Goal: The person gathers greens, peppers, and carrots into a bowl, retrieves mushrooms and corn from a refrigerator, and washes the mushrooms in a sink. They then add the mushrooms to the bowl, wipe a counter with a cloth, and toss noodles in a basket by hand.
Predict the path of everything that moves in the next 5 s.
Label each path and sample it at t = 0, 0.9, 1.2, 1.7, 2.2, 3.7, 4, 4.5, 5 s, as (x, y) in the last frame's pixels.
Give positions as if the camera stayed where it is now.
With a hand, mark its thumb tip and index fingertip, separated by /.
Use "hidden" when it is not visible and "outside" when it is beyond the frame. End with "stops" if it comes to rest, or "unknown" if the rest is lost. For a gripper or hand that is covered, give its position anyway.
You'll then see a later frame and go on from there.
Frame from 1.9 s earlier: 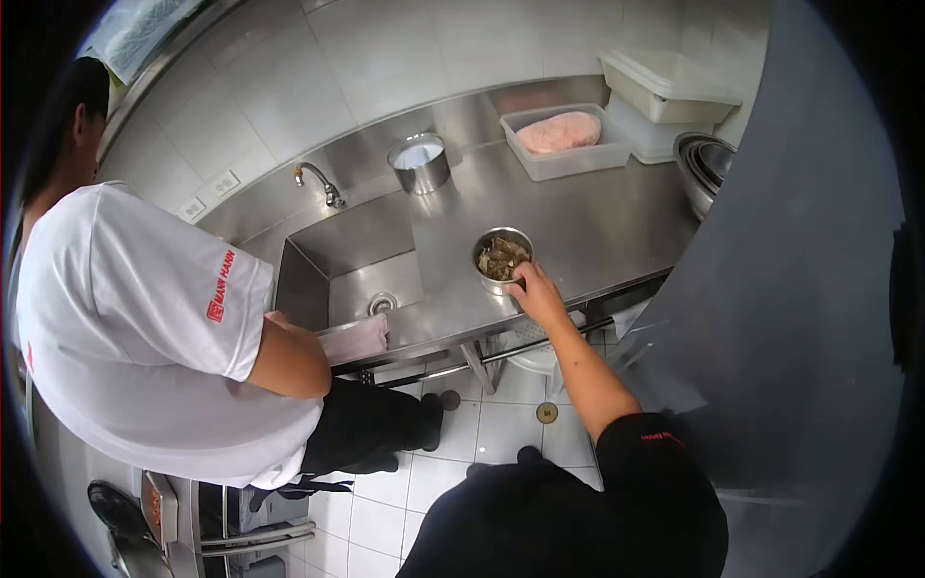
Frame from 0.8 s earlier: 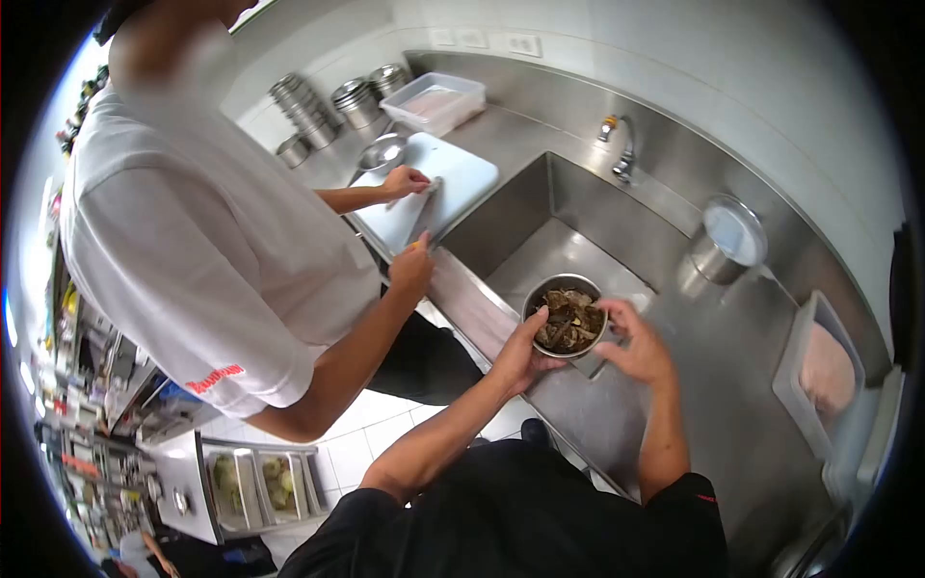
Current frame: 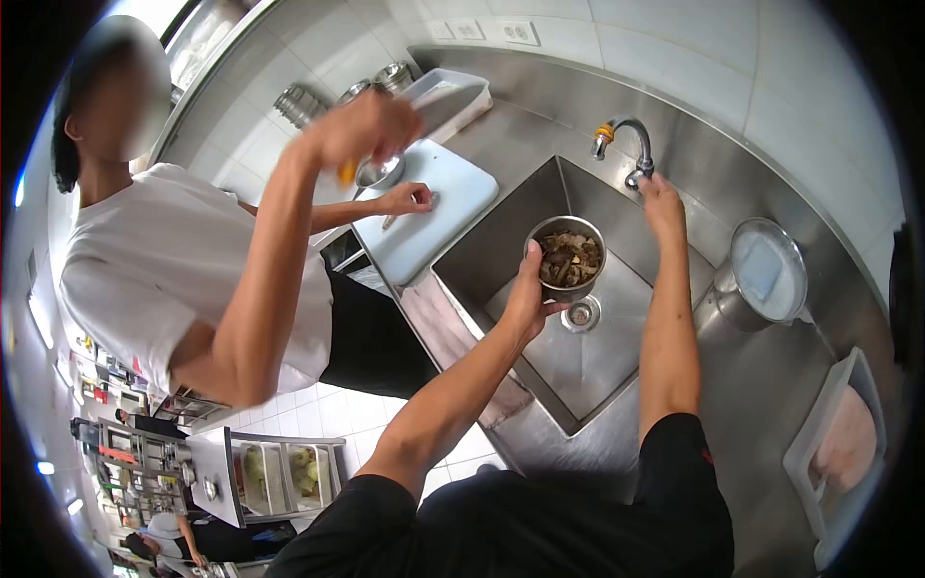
small steel container of mushrooms: (565, 257) (611, 236) (612, 227) (620, 225) (616, 233) (578, 263) (567, 261) (565, 240) (572, 224)
left hand: (532, 241)/(559, 251) (584, 208)/(605, 222) (585, 199)/(602, 212) (590, 194)/(609, 208) (590, 200)/(608, 216) (541, 238)/(568, 247) (536, 242)/(558, 247) (558, 234)/(539, 222) (593, 255)/(587, 216)
right hand: (642, 177)/(652, 175) (612, 204)/(616, 208) (604, 235)/(604, 223) (610, 236)/(607, 229) (610, 240)/(602, 237) (578, 255)/(566, 237) (566, 245)/(566, 239) (555, 232)/(557, 229) (587, 237)/(567, 216)

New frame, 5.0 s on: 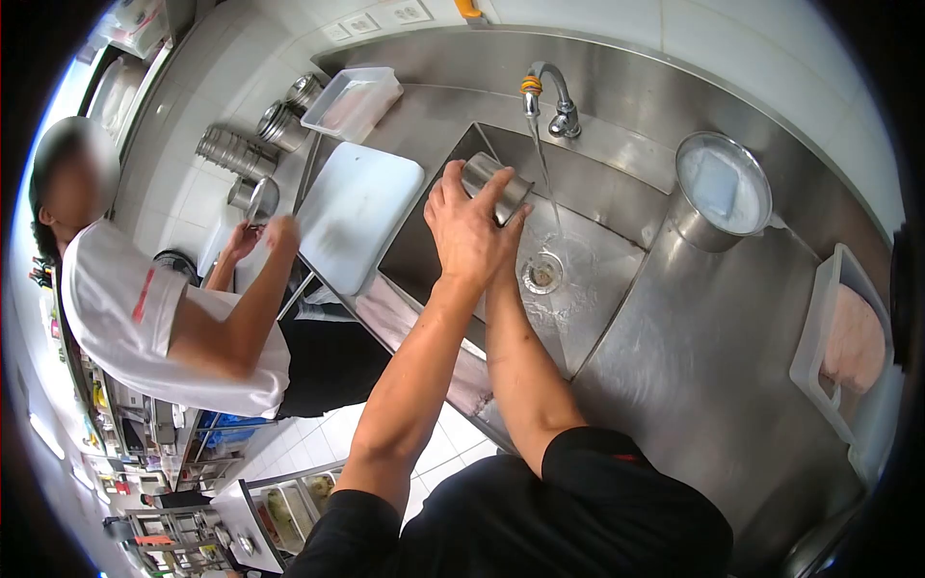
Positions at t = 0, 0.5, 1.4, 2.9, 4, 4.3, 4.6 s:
small steel container of mushrooms: (496, 188) (528, 214) (529, 286) (529, 214) (562, 198) (555, 198) (553, 203)
left hand: (524, 214)/(507, 175) (496, 196)/(513, 209) (497, 275)/(508, 270) (494, 194)/(516, 199) (536, 163)/(558, 183) stops
right hand: (517, 197)/(492, 181) (510, 208)/(506, 200) (607, 230)/(604, 223) (523, 216)/(530, 216) (559, 206)/(563, 197) (559, 216)/(559, 208) (560, 207)/(561, 202)

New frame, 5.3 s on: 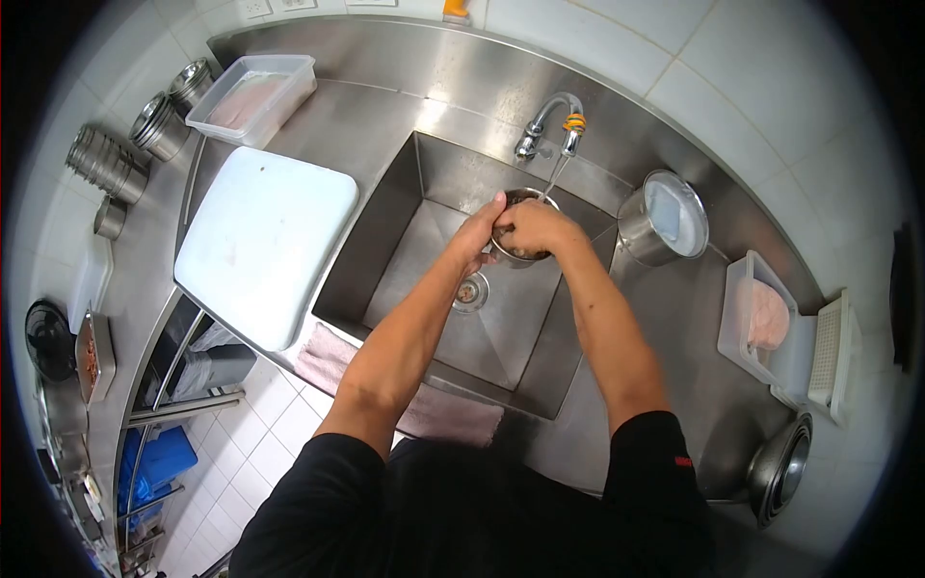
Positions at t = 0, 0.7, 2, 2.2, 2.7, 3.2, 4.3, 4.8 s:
small steel container of mushrooms: (523, 227) (531, 223) (520, 239) (520, 244) (517, 247) (518, 252) (531, 231) (543, 219)
left hand: (502, 193)/(515, 210) (507, 195)/(511, 198) (494, 208)/(507, 214) (494, 212)/(506, 218) (491, 220)/(498, 220) (490, 223)/(504, 230) (517, 211)/(523, 217) (519, 194)/(536, 207)
right hand: (512, 243)/(501, 230) (528, 213)/(522, 193) (546, 226)/(535, 220) (550, 223)/(539, 215) (526, 266)/(526, 249) (529, 278)/(525, 254) (547, 210)/(542, 196) (563, 258)/(570, 242)

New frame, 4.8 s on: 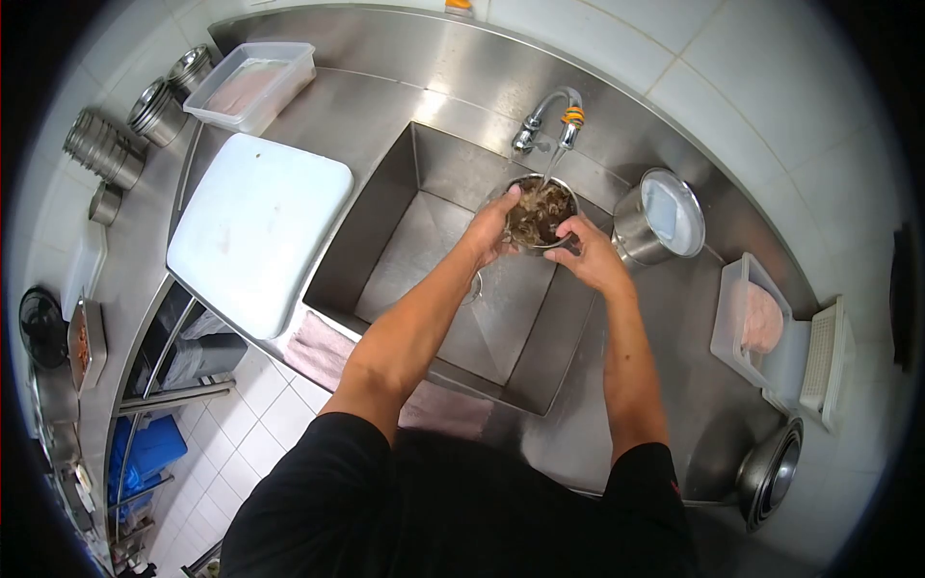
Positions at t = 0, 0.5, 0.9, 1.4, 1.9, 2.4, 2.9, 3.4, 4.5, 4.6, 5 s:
small steel container of mushrooms: (539, 212) (545, 202) (550, 206) (556, 209) (571, 240) (549, 219) (540, 201) (534, 219) (526, 231) (525, 234) (504, 238)
left hand: (516, 187)/(532, 201) (490, 172)/(522, 176) (521, 169)/(531, 174) (559, 193)/(550, 179) (565, 220)/(572, 201) (543, 195)/(542, 182) (522, 191)/(508, 191) (507, 194)/(519, 198) (505, 198)/(514, 210) (500, 200)/(512, 214) (483, 205)/(497, 221)
right hand: (558, 252)/(565, 236) (554, 240)/(573, 230) (552, 238)/(572, 224) (563, 233)/(566, 207) (570, 248)/(571, 234) (544, 252)/(559, 234) (533, 234)/(549, 233) (510, 222)/(517, 210) (523, 228)/(512, 213) (521, 234)/(509, 216) (510, 243)/(490, 220)

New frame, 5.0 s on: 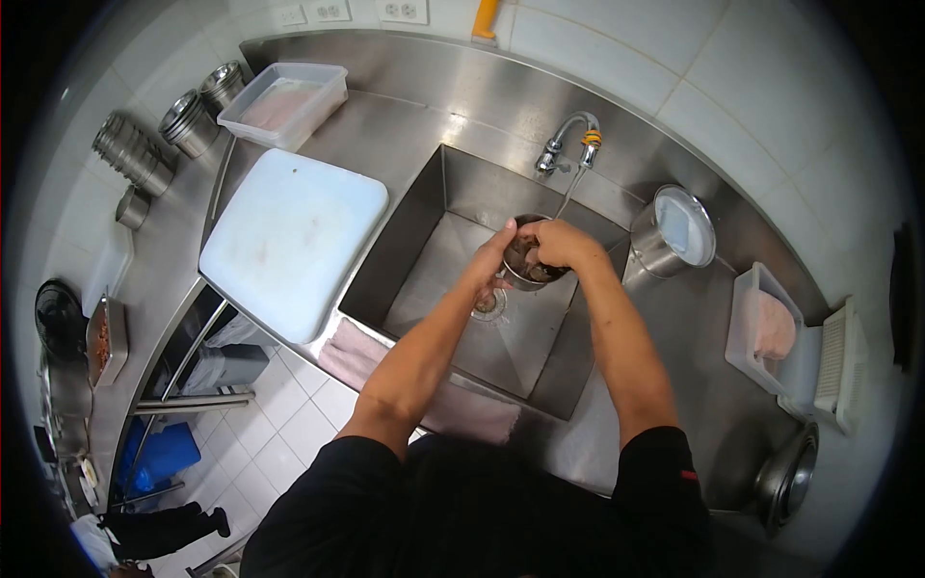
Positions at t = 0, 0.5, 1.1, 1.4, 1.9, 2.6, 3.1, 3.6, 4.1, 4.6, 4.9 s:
small steel container of mushrooms: (530, 251) (527, 251) (520, 244) (513, 244) (516, 215) (535, 221) (502, 271) (481, 301) (412, 376) (330, 531) outside
left hand: (511, 220)/(523, 237) (499, 223)/(512, 233) (497, 225)/(497, 223) (508, 223)/(482, 214) (562, 246)/(544, 203) (570, 259)/(573, 217) (470, 255)/(468, 246) (440, 296)/(457, 292) (359, 379)/(380, 350) (304, 530)/(305, 498) outside/(298, 564)
right hand: (536, 256)/(517, 235) (526, 242)/(514, 222) (499, 233)/(498, 235) (491, 227)/(486, 233) (479, 214)/(461, 204) (454, 235)/(439, 228) (458, 263)/(449, 261) (542, 200)/(542, 195) (557, 220)/(552, 198) (349, 531)/(312, 526) outside

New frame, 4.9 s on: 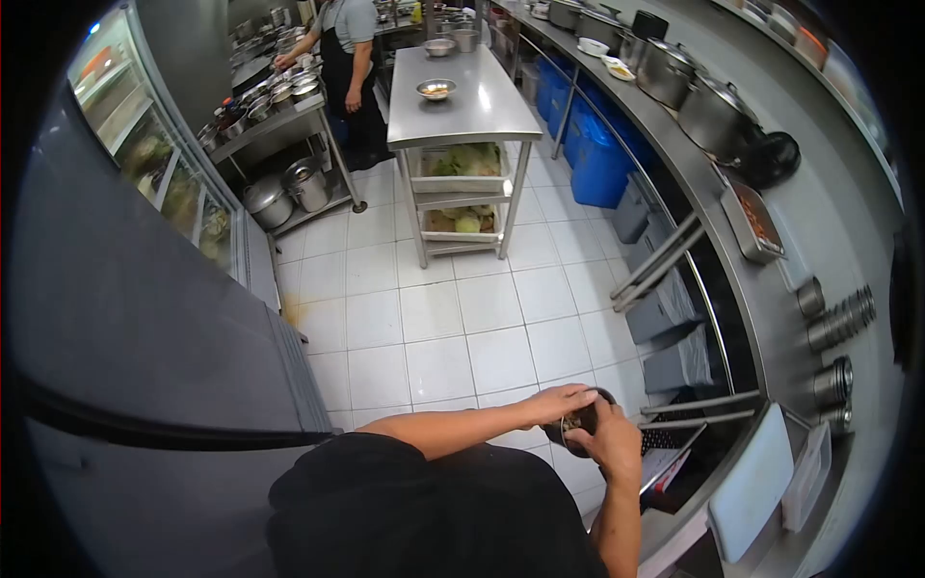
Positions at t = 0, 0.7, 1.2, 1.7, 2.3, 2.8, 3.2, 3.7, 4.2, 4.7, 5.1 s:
small steel container of mushrooms: (584, 420) (521, 209) (489, 122) (470, 95) (464, 83) stops
brown mushroom piece: hidden hidden (493, 121) (479, 80) (452, 60) (453, 61) (432, 71) stops
brown mushroom piece: hidden hidden hidden hidden hidden hidden hidden (469, 79) (435, 69) stops
dark mushroom piece: hidden hidden hidden hidden hidden hidden hidden hidden hidden (474, 93) (466, 75)
left hand: (595, 393)/(592, 391) (505, 189)/(514, 204) (475, 110)/(482, 124) (464, 90)/(458, 99) (451, 65)/(451, 62) (448, 71)/(450, 66) (431, 73)/(435, 68) (466, 80)/(469, 77) (433, 72)/(436, 71) (424, 70)/(426, 68) (454, 75)/(457, 70)
right hand: (580, 432)/(597, 405) (535, 199)/(532, 191) (496, 124)/(495, 122) (484, 79)/(486, 82) (461, 64)/(458, 59) (465, 63)/(466, 65) (479, 92)/(479, 88) (476, 78)/(476, 80) (466, 63)/(464, 63) (477, 88)/(476, 89) (472, 69)/(475, 73)

